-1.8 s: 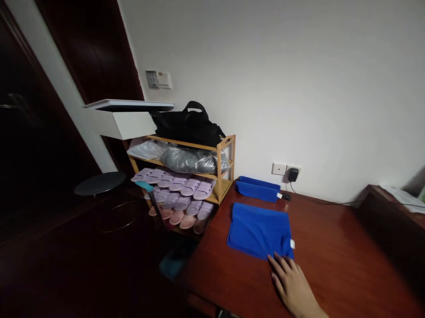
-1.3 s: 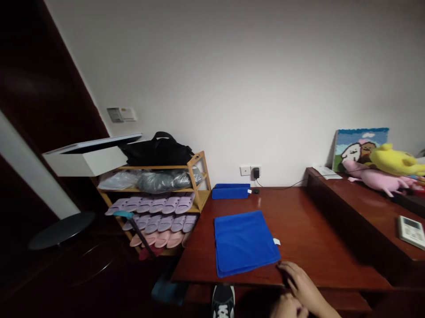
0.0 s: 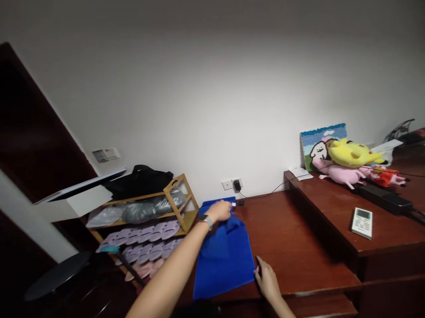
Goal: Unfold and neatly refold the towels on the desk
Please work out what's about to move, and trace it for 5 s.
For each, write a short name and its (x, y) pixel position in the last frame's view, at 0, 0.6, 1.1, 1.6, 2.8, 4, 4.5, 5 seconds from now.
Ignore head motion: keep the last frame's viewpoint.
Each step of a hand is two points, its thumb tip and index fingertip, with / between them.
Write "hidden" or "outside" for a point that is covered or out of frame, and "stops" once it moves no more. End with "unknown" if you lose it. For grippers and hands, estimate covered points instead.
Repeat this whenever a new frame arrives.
blue towel with white tag: (224, 254) (230, 240) (247, 252) (243, 229) (249, 264) stops
left hand: (226, 217)/(228, 216) (139, 210)/(134, 211) (167, 220)/(162, 222) (166, 251)/(164, 254) (186, 261)/(192, 257) (207, 244)/(206, 236) (207, 244)/(206, 236) (203, 244)/(204, 238)
right hand: (258, 270)/(255, 259) (329, 215)/(325, 210) (312, 203)/(312, 202) (316, 234)/(317, 230) unknown

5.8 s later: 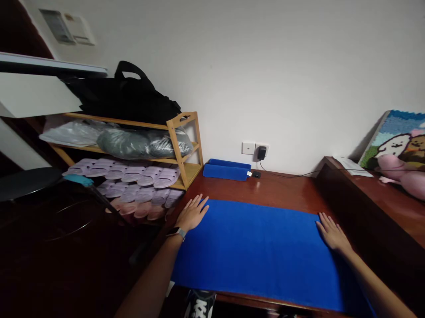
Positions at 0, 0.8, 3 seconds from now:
left hand: (208, 207)/(208, 197) (208, 207)/(207, 198) (204, 241)/(207, 224)
right hand: (316, 223)/(318, 214) (275, 213)/(281, 202) unknown

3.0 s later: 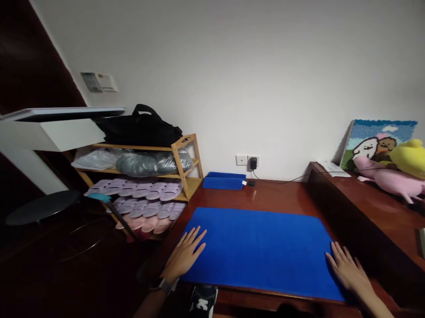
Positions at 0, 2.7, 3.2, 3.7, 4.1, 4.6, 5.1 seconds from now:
blue towel with white tag: (259, 247) (259, 247) (259, 247) (259, 247) (255, 243) (263, 248) (245, 258)

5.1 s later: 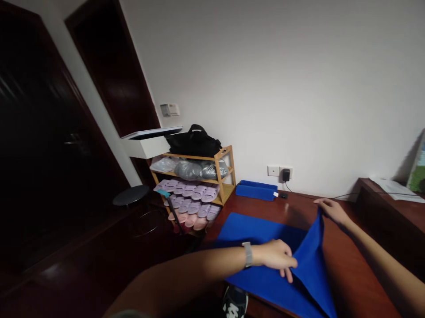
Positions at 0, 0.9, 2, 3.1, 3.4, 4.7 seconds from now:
blue towel with white tag: (279, 269) (260, 259) (280, 230) (384, 281) (302, 257) (287, 259)
left hand: (296, 271)/(290, 273) (204, 268)/(203, 263) (220, 205)/(228, 205) (331, 274)/(335, 272) (267, 257)/(267, 256) (266, 247)/(264, 251)
right hand: (316, 202)/(313, 204) (232, 215)/(231, 215) (348, 208)/(334, 200) (398, 199)/(392, 194) (287, 213)/(282, 206) (311, 237)/(314, 228)

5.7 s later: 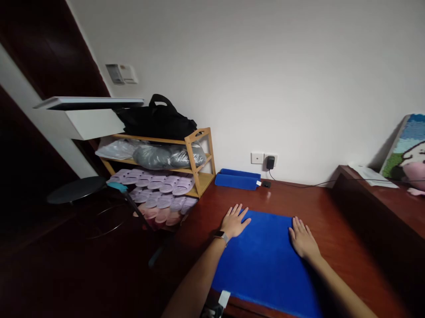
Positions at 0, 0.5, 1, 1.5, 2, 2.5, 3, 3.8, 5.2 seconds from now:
left hand: (251, 219)/(248, 208) (287, 232)/(283, 219) (249, 216)/(246, 207) (264, 218)/(264, 210) (265, 220)/(262, 210) (248, 214)/(247, 205) (294, 235)/(290, 221) (245, 216)/(241, 206) (235, 223)/(233, 214)

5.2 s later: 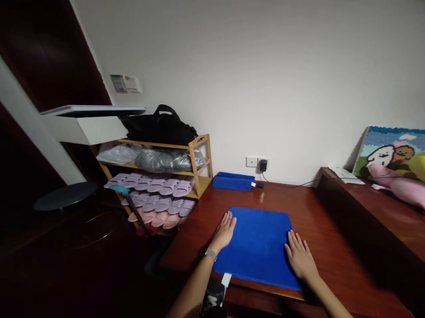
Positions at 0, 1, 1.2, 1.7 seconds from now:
left hand: (233, 219)/(231, 212) (236, 241)/(230, 227) (236, 241)/(228, 227) (295, 263)/(291, 243)
right hand: (285, 245)/(289, 232) (287, 247)/(290, 235) (288, 257)/(291, 242) (291, 263)/(290, 247)

